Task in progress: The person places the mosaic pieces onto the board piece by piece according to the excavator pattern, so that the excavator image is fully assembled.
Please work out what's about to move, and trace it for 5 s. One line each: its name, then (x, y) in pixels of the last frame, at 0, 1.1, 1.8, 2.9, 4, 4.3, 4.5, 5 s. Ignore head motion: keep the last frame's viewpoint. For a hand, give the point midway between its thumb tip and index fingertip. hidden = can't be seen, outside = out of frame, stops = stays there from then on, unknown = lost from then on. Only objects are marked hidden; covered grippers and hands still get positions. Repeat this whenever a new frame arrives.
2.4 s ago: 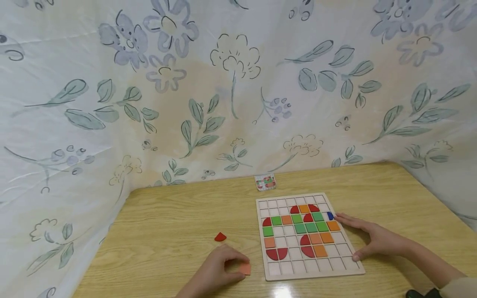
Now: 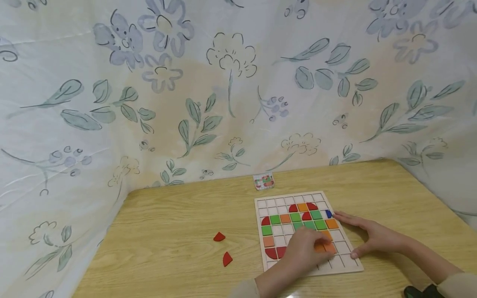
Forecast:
red quarter-circle mosaic tile: (219, 237) hidden (227, 230) (229, 229) (260, 219) (291, 222) (308, 225) (334, 233)
left hand: (336, 249) (251, 233) (232, 231) (233, 230) (264, 219) (296, 222) (315, 226) (340, 233)

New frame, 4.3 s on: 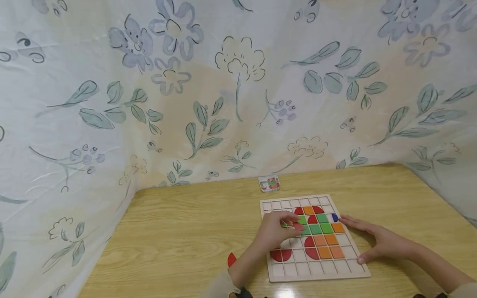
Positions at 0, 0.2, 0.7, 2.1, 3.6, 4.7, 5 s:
red quarter-circle mosaic tile: (298, 227) (316, 230) (341, 238) stops
red quarter-circle mosaic tile: (231, 260) (231, 260) (231, 260) hidden (238, 244) (241, 243) (261, 245)
left hand: (303, 227) (322, 231) (348, 238) (299, 238) (246, 244) (245, 244) (264, 247)

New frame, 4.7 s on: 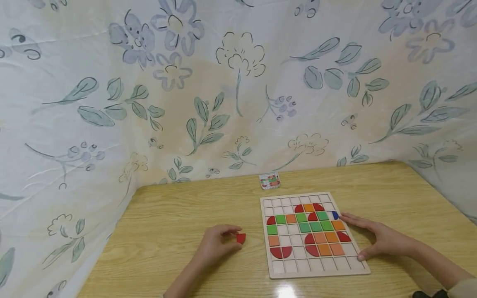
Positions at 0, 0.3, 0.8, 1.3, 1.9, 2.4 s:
red quarter-circle mosaic tile: (241, 238) (260, 240) (311, 243) (341, 246) (346, 247) (349, 248)
left hand: (244, 239) (263, 242) (316, 244) (348, 249) (354, 249) (358, 252)

